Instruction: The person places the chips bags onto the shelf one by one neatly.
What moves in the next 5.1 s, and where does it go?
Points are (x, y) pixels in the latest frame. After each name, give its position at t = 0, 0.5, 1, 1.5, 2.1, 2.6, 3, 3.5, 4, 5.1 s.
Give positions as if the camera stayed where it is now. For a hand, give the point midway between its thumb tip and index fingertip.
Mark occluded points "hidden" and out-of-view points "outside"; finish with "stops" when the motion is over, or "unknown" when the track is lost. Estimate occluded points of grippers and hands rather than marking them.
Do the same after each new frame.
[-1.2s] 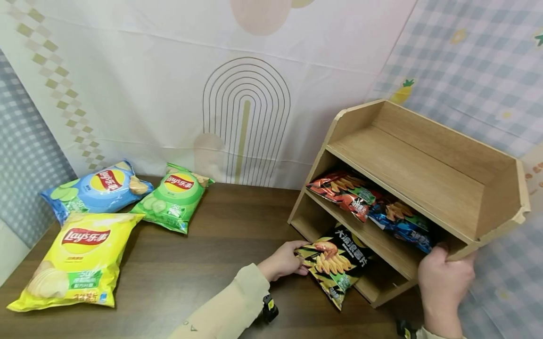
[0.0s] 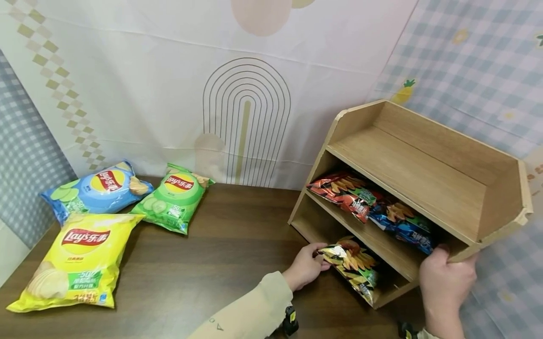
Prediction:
green chips bag: (175, 199) (175, 199) (175, 199) (175, 199) (176, 199) (176, 199) (182, 202) (192, 209) (215, 223) (216, 224)
left hand: (327, 250) (329, 254) (279, 231) (226, 212) (194, 198) (185, 199) (192, 204) (201, 212) (214, 219) (212, 231)

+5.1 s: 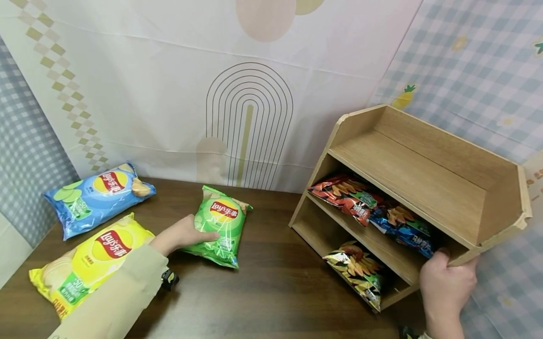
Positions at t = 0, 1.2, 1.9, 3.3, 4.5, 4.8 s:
green chips bag: (218, 226) (226, 229) (232, 233) (294, 261) (317, 240) (320, 239)
left hand: (214, 233) (217, 230) (224, 232) (282, 259) (303, 224) (303, 221)

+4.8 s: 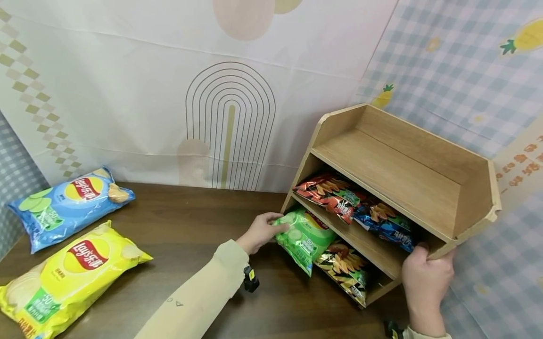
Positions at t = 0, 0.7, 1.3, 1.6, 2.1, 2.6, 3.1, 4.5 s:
left hand: (289, 221) (283, 235) (288, 239) (290, 230) (291, 239) (294, 238) (291, 243) (212, 241)

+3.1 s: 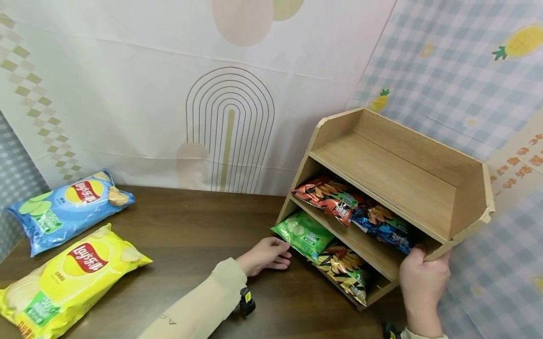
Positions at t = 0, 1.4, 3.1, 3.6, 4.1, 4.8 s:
left hand: (290, 245) (212, 243) (83, 257) unknown

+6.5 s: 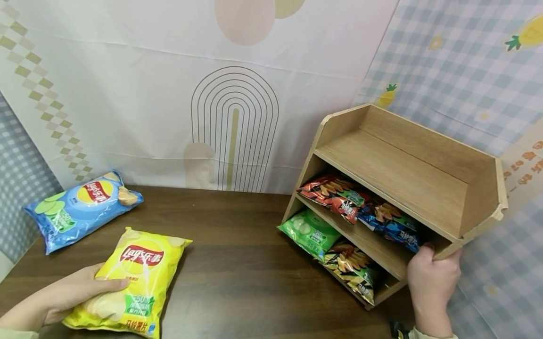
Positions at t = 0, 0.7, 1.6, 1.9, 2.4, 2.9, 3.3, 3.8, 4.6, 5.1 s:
yellow chips bag: (134, 282) (164, 261) (248, 220) (288, 209) (341, 188) (371, 174) (367, 172) (362, 166) (393, 181) (410, 180)
left hand: (130, 278) (156, 256) (240, 216) (277, 205) (327, 183) (353, 171) (341, 164) (339, 151) (368, 169) (378, 161)

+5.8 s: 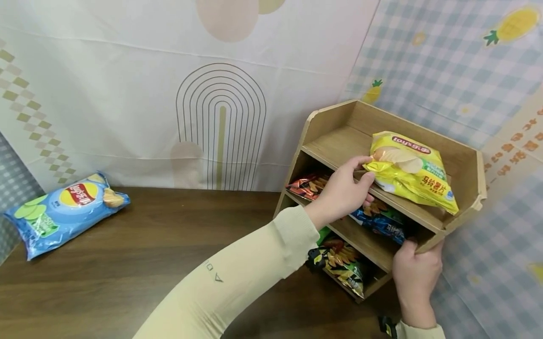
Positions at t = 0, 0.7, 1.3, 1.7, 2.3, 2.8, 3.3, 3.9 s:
left hand: (375, 166) (361, 174) (282, 216) (245, 219) (179, 209) (116, 199) (74, 207) (81, 216)

